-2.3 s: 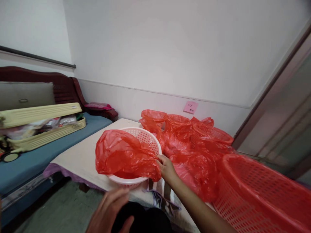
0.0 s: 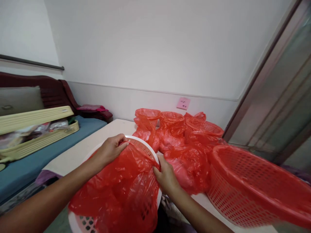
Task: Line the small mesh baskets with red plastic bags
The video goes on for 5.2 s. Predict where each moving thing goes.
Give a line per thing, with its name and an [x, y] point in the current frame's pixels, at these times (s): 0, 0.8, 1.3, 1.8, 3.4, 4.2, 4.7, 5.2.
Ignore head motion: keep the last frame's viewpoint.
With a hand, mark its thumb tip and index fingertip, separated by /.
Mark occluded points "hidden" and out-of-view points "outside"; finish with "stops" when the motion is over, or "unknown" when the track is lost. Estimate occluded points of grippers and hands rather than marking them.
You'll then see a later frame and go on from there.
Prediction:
pale pink mesh basket: [117, 188] [111, 192] [112, 192] [111, 192] [120, 192] [128, 189] [131, 180] [132, 178]
red plastic bag: [119, 189] [120, 185] [126, 185] [126, 184] [129, 182] [133, 180] [138, 173] [136, 172]
left hand: [128, 142]/[124, 147] [127, 133]/[120, 139] [127, 133]/[122, 136] [124, 133]/[123, 135] [110, 142]/[105, 146] unknown
right hand: [155, 165]/[151, 157] [152, 159]/[149, 158] [156, 158]/[155, 157] [161, 163]/[158, 161] [149, 151]/[147, 151] [153, 148]/[152, 150] [156, 146]/[155, 148] [153, 147]/[153, 147]

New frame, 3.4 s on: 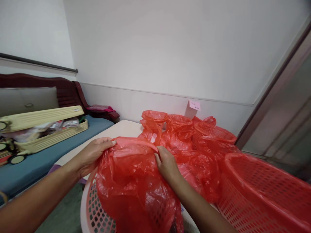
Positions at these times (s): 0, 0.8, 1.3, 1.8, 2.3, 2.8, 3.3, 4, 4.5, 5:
pale pink mesh basket: [127, 193] [135, 191] [138, 182] [138, 180] [135, 173] [134, 170] [136, 170] [134, 173] [137, 171] [131, 166]
red plastic bag: [137, 184] [140, 183] [144, 176] [143, 174] [141, 169] [139, 166] [136, 166] [132, 171] [137, 170] [131, 162]
right hand: [157, 154]/[154, 154] [161, 152]/[159, 153] [163, 150]/[162, 151] stops

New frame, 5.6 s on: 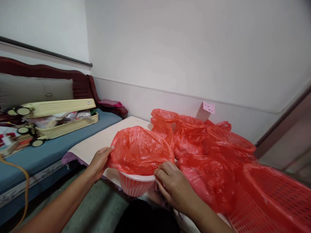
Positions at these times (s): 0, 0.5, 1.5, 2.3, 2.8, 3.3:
pale pink mesh basket: [139, 167] [140, 167] [141, 165] [142, 162] [142, 162] [145, 165]
red plastic bag: [140, 152] [141, 151] [142, 154] [143, 155] [143, 158] [146, 164]
left hand: [117, 147]/[115, 152] [117, 146]/[113, 153] [117, 144]/[114, 152] [117, 146]/[117, 151] [109, 154]/[108, 158] [117, 160]/[116, 169]
right hand: [158, 179]/[156, 182] [168, 173]/[164, 176] [168, 183]/[166, 189] [164, 187]/[158, 179] [160, 183]/[155, 184] [160, 193]/[155, 193]

